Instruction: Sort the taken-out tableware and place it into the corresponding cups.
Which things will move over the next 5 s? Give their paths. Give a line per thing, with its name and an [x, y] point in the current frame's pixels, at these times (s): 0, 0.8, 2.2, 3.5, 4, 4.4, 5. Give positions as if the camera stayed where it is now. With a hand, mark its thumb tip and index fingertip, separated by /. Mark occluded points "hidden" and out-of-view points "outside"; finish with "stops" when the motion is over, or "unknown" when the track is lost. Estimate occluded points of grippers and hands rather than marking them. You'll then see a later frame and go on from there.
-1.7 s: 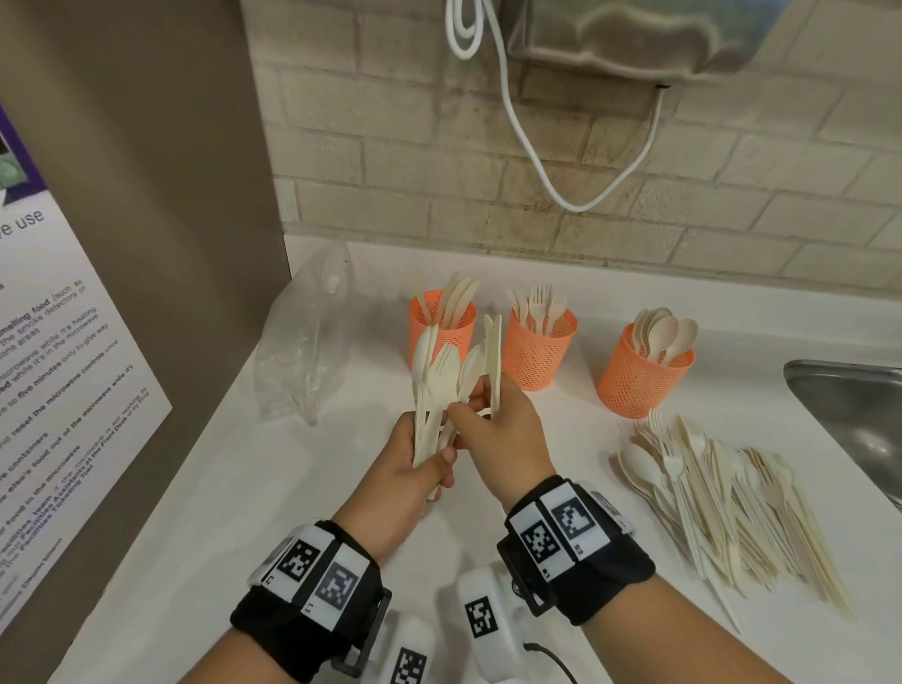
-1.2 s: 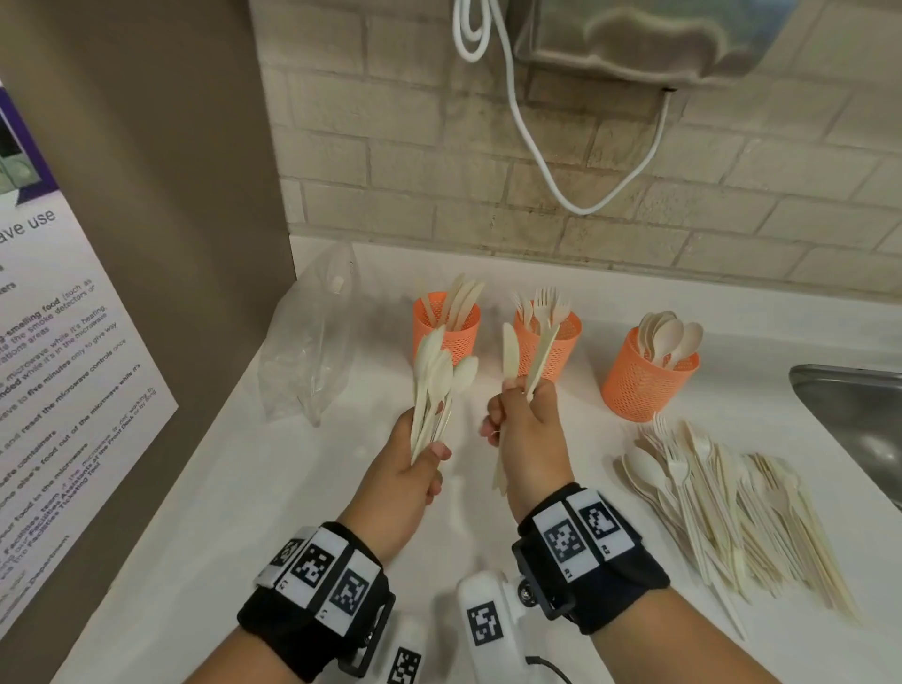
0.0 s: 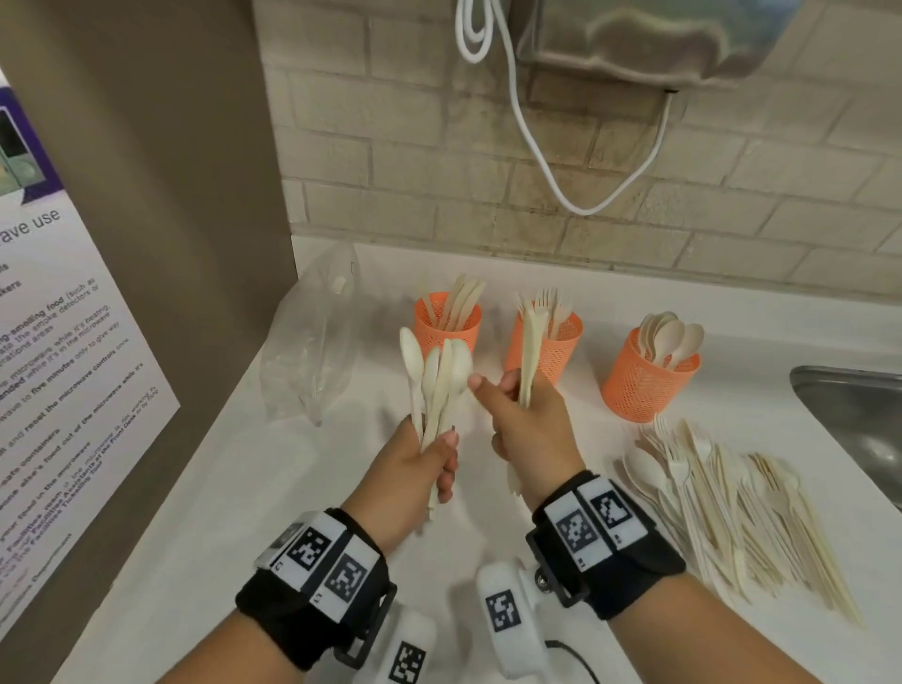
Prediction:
bunch of white plastic cutlery, mostly spoons: [435, 395] [436, 397] [378, 395] [412, 409] [426, 410] [415, 404] [443, 417]
bunch of cream plastic knives: [528, 369] [492, 389] [520, 256] [445, 305] hidden hidden hidden
white plastic fork: hidden hidden hidden [417, 391] [458, 384] [517, 387] [488, 398]
left hand: [453, 430]/[455, 434] [455, 416]/[457, 408] [401, 424]/[407, 413] [421, 427]/[438, 436] [431, 447]/[446, 446] [429, 425]/[431, 454] [448, 428]/[470, 462]
right hand: [472, 376]/[502, 396] [467, 406]/[452, 409] [492, 278]/[473, 296] [429, 399]/[454, 353] [443, 383]/[456, 367] [491, 361]/[497, 351] [441, 384]/[449, 394]

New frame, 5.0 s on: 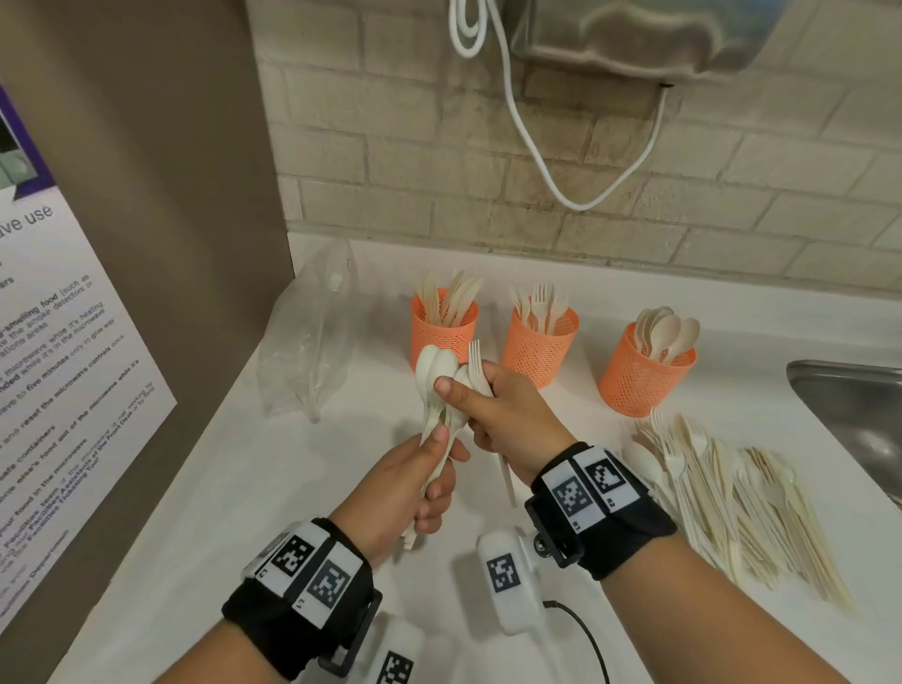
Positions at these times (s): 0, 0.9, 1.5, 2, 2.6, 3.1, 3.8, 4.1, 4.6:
bunch of white plastic cutlery, mostly spoons: [438, 412] [426, 399] [432, 410] [438, 410] [453, 411] [429, 401] [477, 403] [492, 397] [605, 370]
white plastic fork: [483, 392] [488, 389] [499, 389] [494, 390] [483, 395] [585, 261] hidden hidden hidden
left hand: [444, 423]/[466, 456] [434, 424]/[443, 428] [428, 417]/[447, 415] [437, 424]/[451, 399] [456, 442]/[441, 378] [432, 416]/[417, 384] [456, 441]/[451, 377] [485, 448]/[485, 440] [553, 439]/[561, 459]
right hand: [436, 379]/[445, 389] [449, 370]/[454, 381] [481, 379]/[461, 380] [478, 386]/[460, 385] [440, 373]/[440, 367] [591, 231]/[571, 223] [446, 395]/[448, 410] [482, 379]/[472, 381] [582, 380]/[577, 375]

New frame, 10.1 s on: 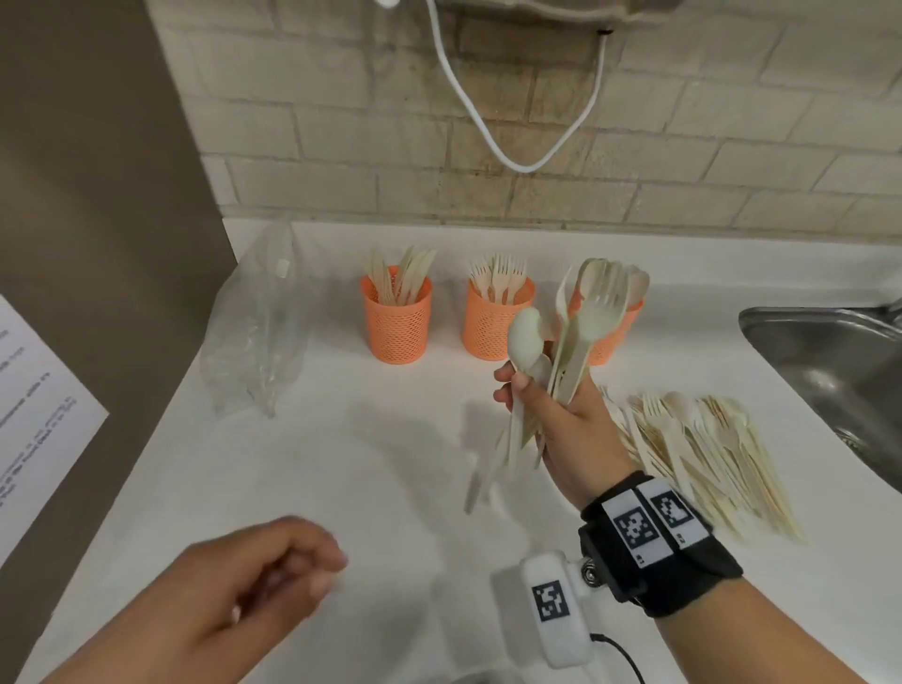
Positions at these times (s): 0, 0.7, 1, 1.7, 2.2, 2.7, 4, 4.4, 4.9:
handful of mixed plastic cutlery: hidden [490, 365] [478, 366] [449, 401] [433, 397] [428, 389] [419, 429] [418, 426] [416, 420]
bunch of cream plastic knives: hidden hidden hidden hidden hidden hidden [459, 391] [472, 384] [501, 378]

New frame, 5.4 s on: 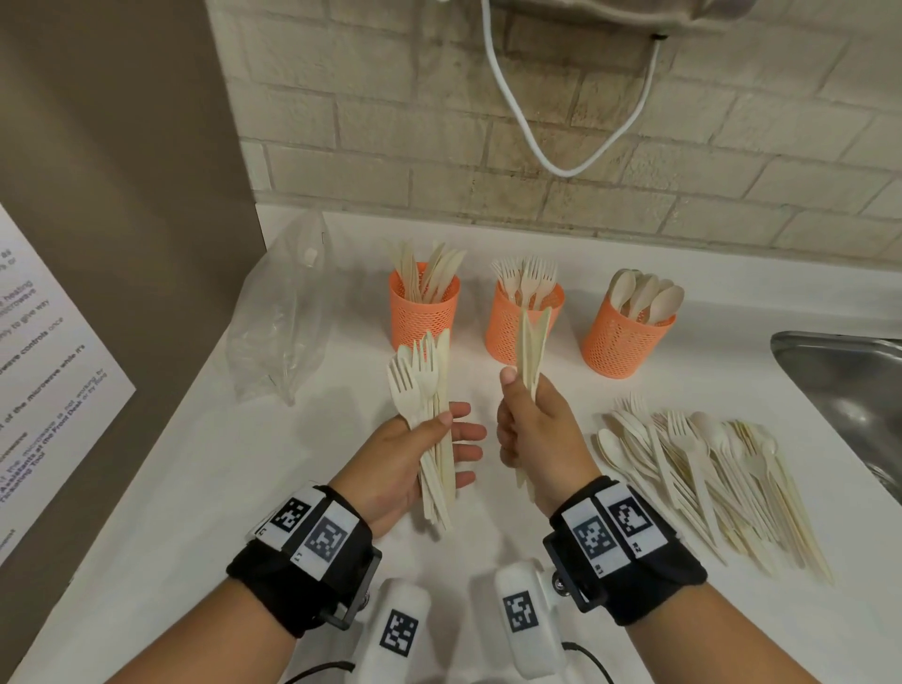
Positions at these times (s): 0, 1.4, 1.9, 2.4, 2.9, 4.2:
handful of mixed plastic cutlery: [430, 420] [421, 422] [429, 429] [433, 430] [431, 427] [421, 398]
bunch of cream plastic knives: [530, 378] [520, 383] [501, 390] [512, 391] [501, 392] [508, 384]
left hand: [449, 411]/[471, 409] [437, 412]/[454, 409] [452, 424]/[474, 410] [458, 425]/[476, 424] [459, 422]/[479, 400] [430, 409]/[428, 410]
right hand: [504, 370]/[510, 403] [490, 378]/[498, 404] [461, 407]/[468, 418] [463, 397]/[479, 404] [458, 403]/[456, 421] [450, 390]/[477, 388]

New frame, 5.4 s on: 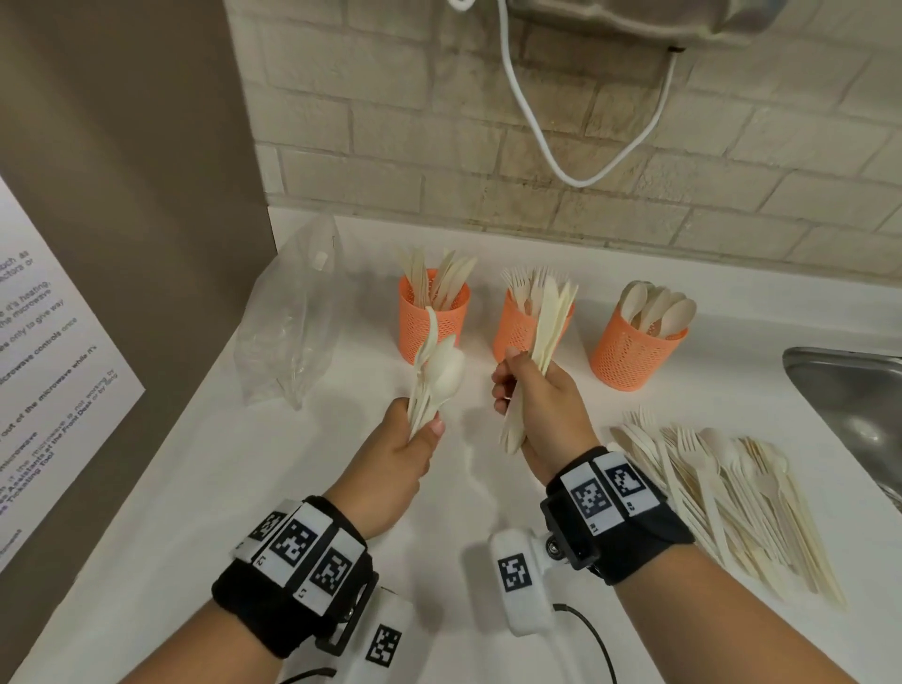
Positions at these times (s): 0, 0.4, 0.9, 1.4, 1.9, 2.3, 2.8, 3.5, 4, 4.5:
handful of mixed plastic cutlery: [431, 384] [376, 364] [370, 360] [442, 398] [443, 413] [439, 421] [437, 411] [425, 395] [440, 396] [457, 391]
bunch of cream plastic knives: [540, 360] [506, 251] [430, 279] stops
few white plastic forks: hidden hidden hidden hidden hidden [465, 403] [466, 405] [511, 398] [496, 395] [502, 388]
left hand: [439, 415]/[438, 422] [388, 399]/[388, 407] [382, 389]/[380, 404] [466, 445]/[449, 459] [470, 436]/[448, 457] [455, 422]/[479, 438] [452, 419]/[473, 442] [439, 413]/[458, 433] [450, 419]/[458, 431] [458, 416]/[473, 429]
right hand: [510, 352]/[502, 371] [467, 252]/[461, 268] [428, 263]/[469, 248] [411, 393]/[428, 350] [459, 392]/[433, 374] [459, 414]/[444, 386] [463, 401]/[457, 387] [509, 376]/[494, 379] [448, 388]/[445, 401] [477, 371]/[462, 404]

